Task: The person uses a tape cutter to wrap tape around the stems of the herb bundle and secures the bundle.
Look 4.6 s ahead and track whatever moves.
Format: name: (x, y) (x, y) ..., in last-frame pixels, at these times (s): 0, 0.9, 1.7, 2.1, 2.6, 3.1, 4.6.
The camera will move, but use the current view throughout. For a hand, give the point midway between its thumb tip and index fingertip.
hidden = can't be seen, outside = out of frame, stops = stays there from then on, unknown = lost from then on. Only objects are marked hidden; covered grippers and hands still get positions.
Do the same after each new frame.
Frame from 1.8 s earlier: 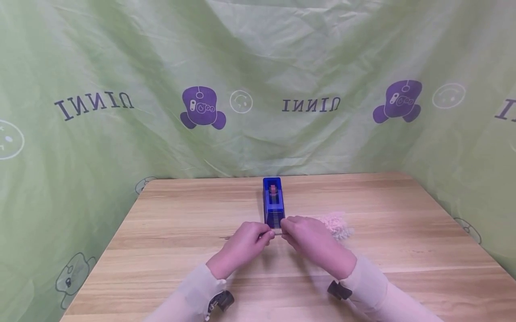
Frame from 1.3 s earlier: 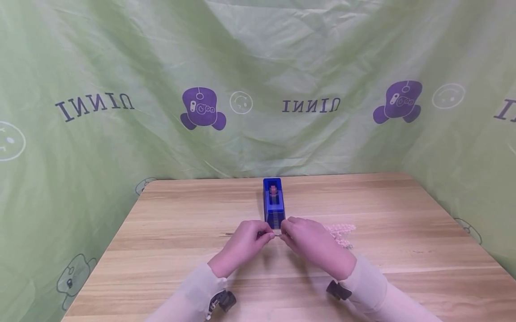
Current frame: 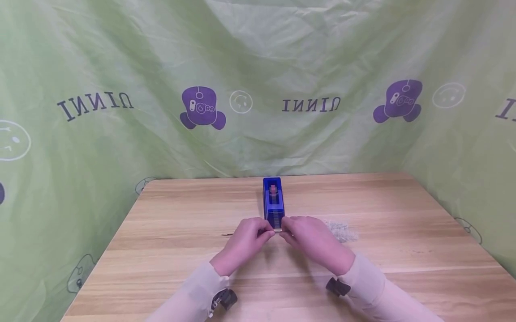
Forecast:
pink and white herb bundle: (337, 232) (333, 224) stops

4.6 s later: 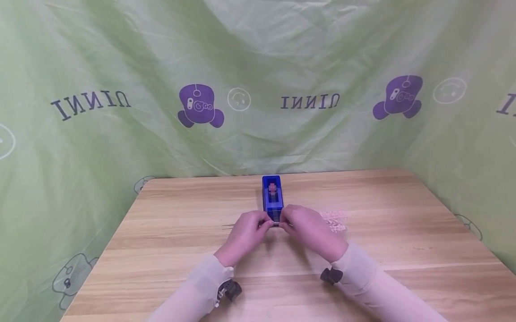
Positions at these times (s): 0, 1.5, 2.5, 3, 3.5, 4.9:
left hand: (272, 226) (272, 223) (272, 221) (273, 221) (272, 220) (270, 208)

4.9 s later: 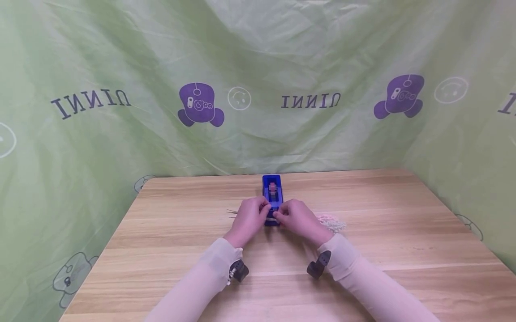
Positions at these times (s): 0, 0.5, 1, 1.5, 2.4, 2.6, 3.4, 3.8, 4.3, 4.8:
left hand: (270, 208) (270, 208) (268, 209) (270, 226) stops

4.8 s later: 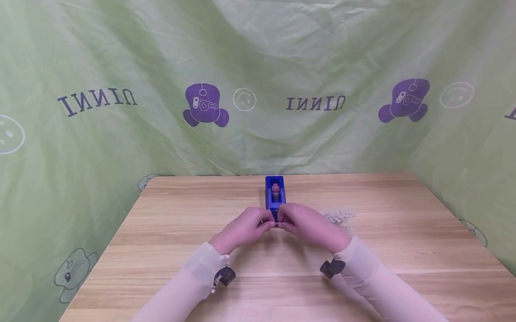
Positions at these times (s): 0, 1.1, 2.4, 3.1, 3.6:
pink and white herb bundle: (337, 219) (337, 219) (338, 221) (339, 233) (340, 240)
left hand: (274, 228) (275, 230) (273, 236) (271, 249) (271, 253)
right hand: (281, 227) (281, 231) (291, 236) (291, 248) (291, 253)

